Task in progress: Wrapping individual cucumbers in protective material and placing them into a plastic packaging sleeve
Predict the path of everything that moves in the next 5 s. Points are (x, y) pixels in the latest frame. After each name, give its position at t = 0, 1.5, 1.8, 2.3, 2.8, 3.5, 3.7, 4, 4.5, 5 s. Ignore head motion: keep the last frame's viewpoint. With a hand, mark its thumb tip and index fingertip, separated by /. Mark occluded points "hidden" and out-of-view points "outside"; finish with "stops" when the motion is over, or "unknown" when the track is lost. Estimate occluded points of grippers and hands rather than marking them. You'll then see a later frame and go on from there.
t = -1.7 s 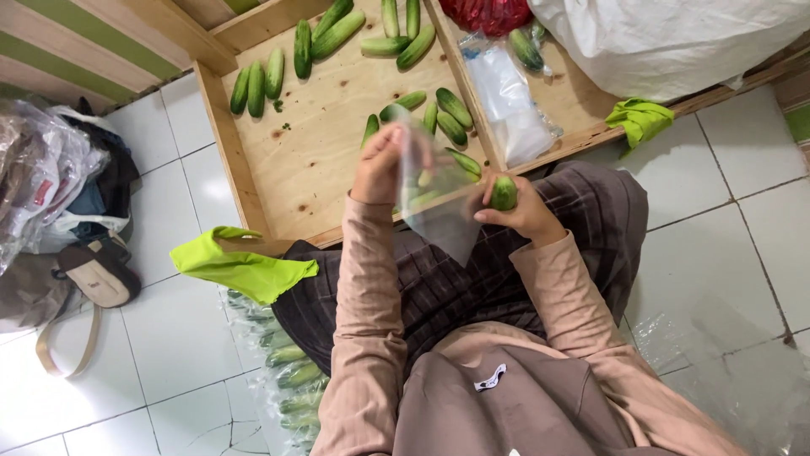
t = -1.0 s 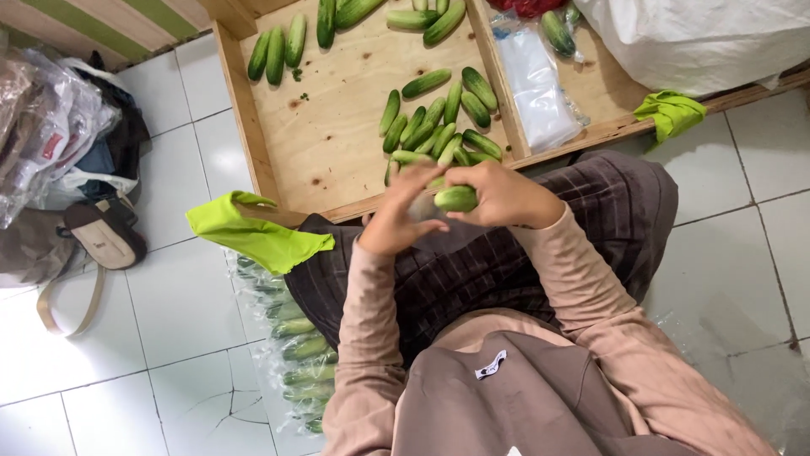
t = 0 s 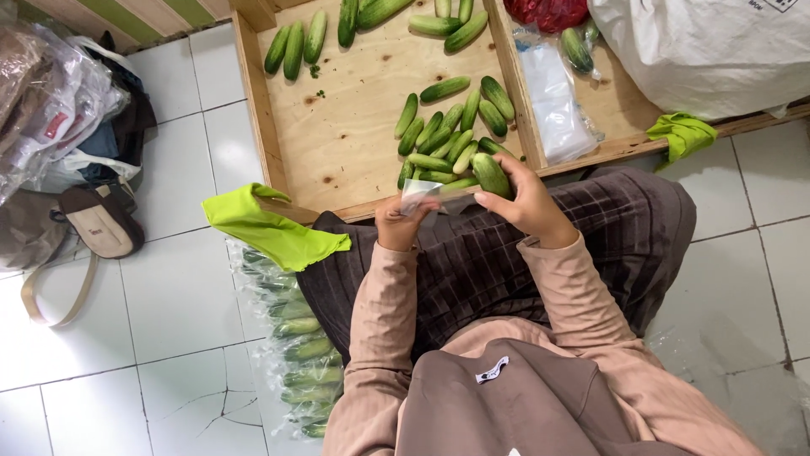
dark green cucumber: (491, 176) (479, 189) (472, 210) (468, 192) (479, 200) (468, 193) (453, 194) (436, 211) (443, 205) (447, 249)
clear plastic sleeve: (433, 199) (428, 200) (428, 210) (435, 210) (433, 214) (434, 209) (434, 210) (430, 219) (446, 233) (452, 242)
left hand: (448, 207)/(438, 204) (426, 199)/(410, 199) (437, 207)/(427, 200) (440, 206)/(438, 189) (414, 214)/(424, 191) (434, 207)/(434, 190) (431, 203)/(434, 188) (406, 200)/(419, 191) (418, 196)/(433, 188) (429, 230)/(453, 214)
right hand: (470, 188)/(477, 172) (471, 210)/(478, 168) (469, 221)/(467, 200) (460, 199)/(466, 180) (470, 207)/(473, 189) (454, 208)/(462, 177) (440, 207)/(447, 175) (427, 231)/(429, 182) (450, 210)/(455, 213) (479, 224)/(490, 229)

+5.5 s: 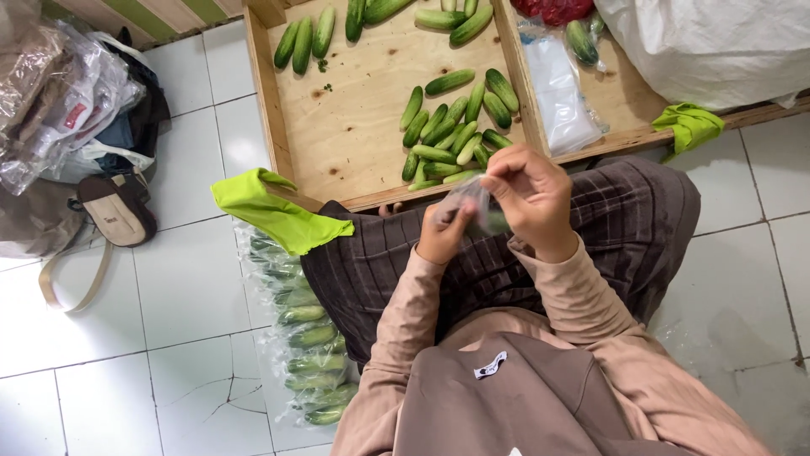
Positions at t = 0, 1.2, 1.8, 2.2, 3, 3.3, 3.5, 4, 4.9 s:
dark green cucumber: (489, 222) (471, 243) (476, 236) (478, 272) (454, 254) hidden hidden hidden (524, 226)
clear plastic sleeve: (473, 205) (458, 203) (471, 200) (482, 216) (462, 207) (467, 213) (467, 216) (476, 199) (514, 217)
left hand: (476, 203)/(478, 209) (466, 200)/(456, 212) (472, 205)/(461, 201) (493, 230)/(477, 236) (466, 206)/(461, 222) (469, 217)/(461, 218) (468, 219)/(462, 219) (464, 208)/(454, 207) (495, 178)/(495, 182)
right hand: (479, 176)/(488, 179) (499, 176)/(503, 156) (499, 171)/(496, 184) (471, 226)/(466, 185) (494, 187)/(487, 180) (475, 210)/(470, 195) (478, 214)/(484, 207) (497, 179)/(486, 185) (497, 199)/(492, 210)

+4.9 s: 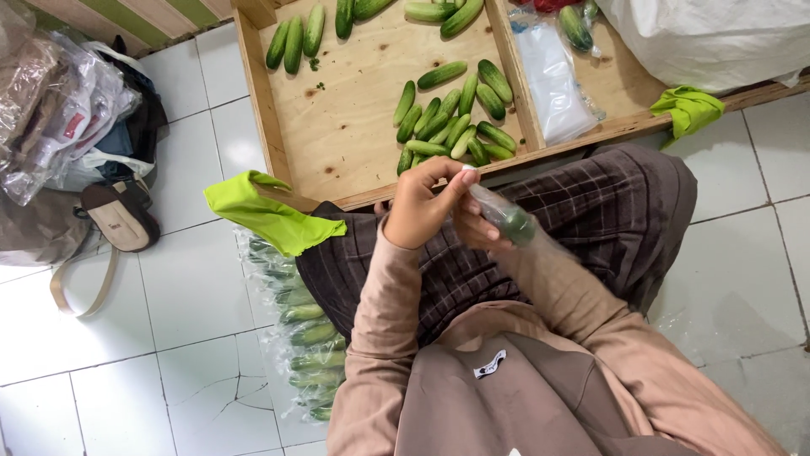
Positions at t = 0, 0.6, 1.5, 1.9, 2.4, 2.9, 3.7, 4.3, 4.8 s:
dark green cucumber: (509, 220) (493, 201) (470, 175) (465, 181) (458, 194) (465, 189) (447, 220) (464, 221) (479, 223)
clear plastic sleeve: (499, 212) (439, 173) (465, 176) (462, 184) (456, 202) (460, 201) (444, 214) (466, 214) (479, 215)
left hand: (476, 174)/(477, 177) (445, 167)/(446, 172) (459, 191)/(456, 178) (463, 204)/(459, 194) (459, 208)/(456, 202) (462, 212)/(456, 208) (443, 204)/(435, 205) (475, 213)/(472, 200) (480, 212)/(479, 200)
right hand: (483, 194)/(476, 205) (453, 183)/(452, 183) (459, 199)/(460, 198) (463, 196)/(461, 197) (474, 193)/(464, 192) (460, 199)/(456, 201) (459, 203)/(451, 194) (478, 194)/(477, 200) (483, 191)/(484, 200)

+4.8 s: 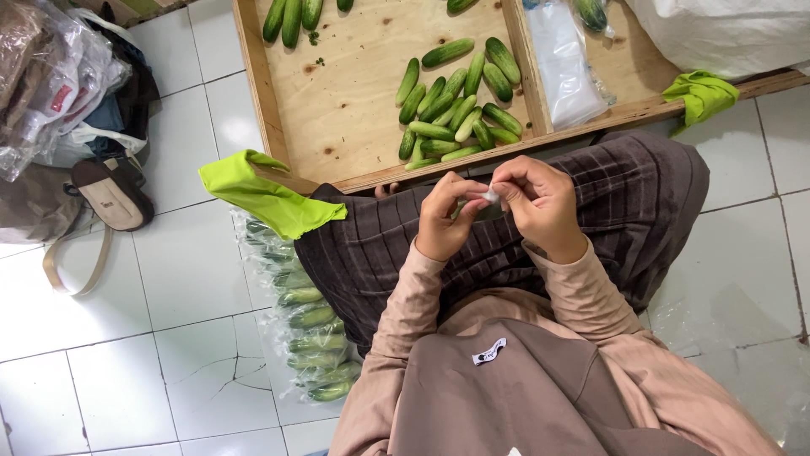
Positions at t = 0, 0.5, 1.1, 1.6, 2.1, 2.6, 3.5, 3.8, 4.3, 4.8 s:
dark green cucumber: (487, 209) (493, 208) (476, 196) (407, 192) (328, 222) (252, 281) hidden hidden hidden hidden
clear plastic sleeve: (489, 201) (497, 199) (474, 187) (395, 185) (317, 222) (246, 283) hidden hidden hidden hidden
lime green cloth: (265, 196) (265, 196) (265, 196) (265, 196) (265, 196) (265, 196) (265, 196) (254, 189) (242, 187) (276, 232)
left hand: (489, 198)/(489, 185) (490, 199)/(494, 179) (465, 183)/(464, 176) (376, 182)/(370, 172) (314, 230)/(303, 222) (266, 335)/(255, 334) (308, 301)/(300, 301) (297, 294)/(293, 291) (307, 282)/(305, 278) (298, 268)/(284, 258)
right hand: (493, 176)/(494, 185) (507, 172)/(509, 179) (485, 166)/(487, 148) (401, 215)/(404, 166) (322, 246)/(312, 210) (261, 295)/(254, 276) (216, 267)/(218, 265) (244, 226)/(270, 197) (247, 210)/(260, 215) (280, 248)/(307, 249)

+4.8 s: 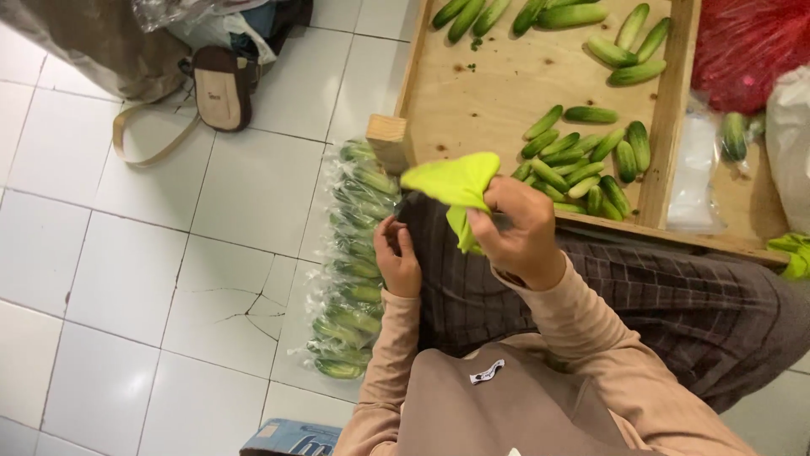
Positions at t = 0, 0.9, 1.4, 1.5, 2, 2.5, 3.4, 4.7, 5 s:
lime green cloth: (458, 190) (559, 270) (570, 265) (572, 262) (575, 263) (586, 253) (570, 222) (582, 210) (556, 219)
pale-tipped green cucumber: (543, 123) (543, 123) (543, 123) (543, 123) (543, 123) (564, 114) (558, 200) (541, 197) (565, 203)
left hand: (401, 232)/(393, 217) (557, 251)/(551, 245) (561, 185)/(563, 178) (548, 168)/(548, 163) (528, 141)/(516, 127) (565, 107)/(551, 111) (548, 190)/(557, 193) (534, 173)/(548, 188) (547, 188)/(558, 208)
right hand: (466, 206)/(485, 220) (578, 258)/(584, 263) (586, 249)/(593, 261) (587, 250)/(594, 260) (591, 249)/(597, 258) (605, 238)/(606, 248) (579, 225)/(572, 213) (598, 209)/(583, 202) (557, 208)/(576, 195)

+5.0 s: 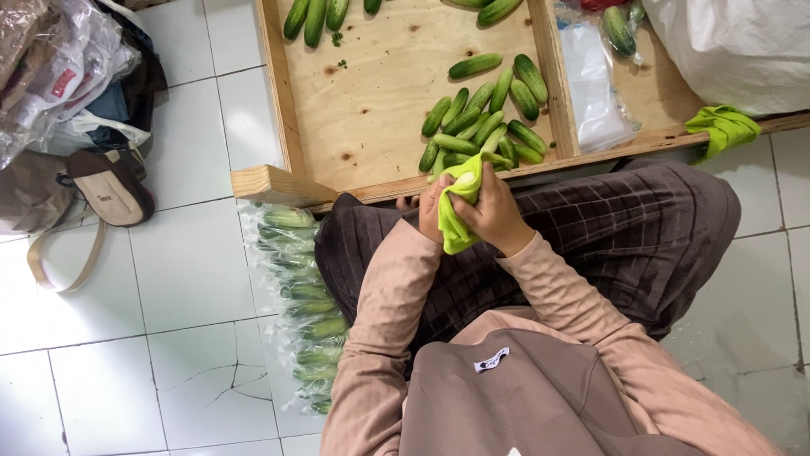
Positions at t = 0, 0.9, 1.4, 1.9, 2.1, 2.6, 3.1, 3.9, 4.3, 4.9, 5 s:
lime green cloth: (459, 205) (461, 185) (482, 175) (465, 201) (465, 205) (465, 192) (465, 191) (465, 195) (483, 188) (480, 211) (485, 219)
pale-tipped green cucumber: (463, 185) (452, 174) (446, 169) (460, 173) (452, 173) (445, 169) (436, 165) (439, 171) (446, 172) (468, 188) (473, 191)
left hand: (442, 176)/(461, 191) (448, 180)/(461, 174) (424, 178)/(442, 165) (448, 176)/(463, 158) (446, 179)/(461, 161) (445, 173)/(446, 162) (430, 161)/(426, 158) (421, 165)/(421, 162) (442, 175)/(433, 159) (471, 198)/(473, 170) (472, 202)/(477, 175)
right hand: (454, 196)/(469, 174) (453, 175)/(454, 181) (493, 155)/(480, 189) (456, 185)/(450, 186) (449, 171)/(447, 196) (451, 191)/(459, 190) (464, 179)/(463, 182) (475, 196)/(469, 192) (491, 177)/(487, 179) (488, 175)/(471, 198) (493, 184)/(477, 198)

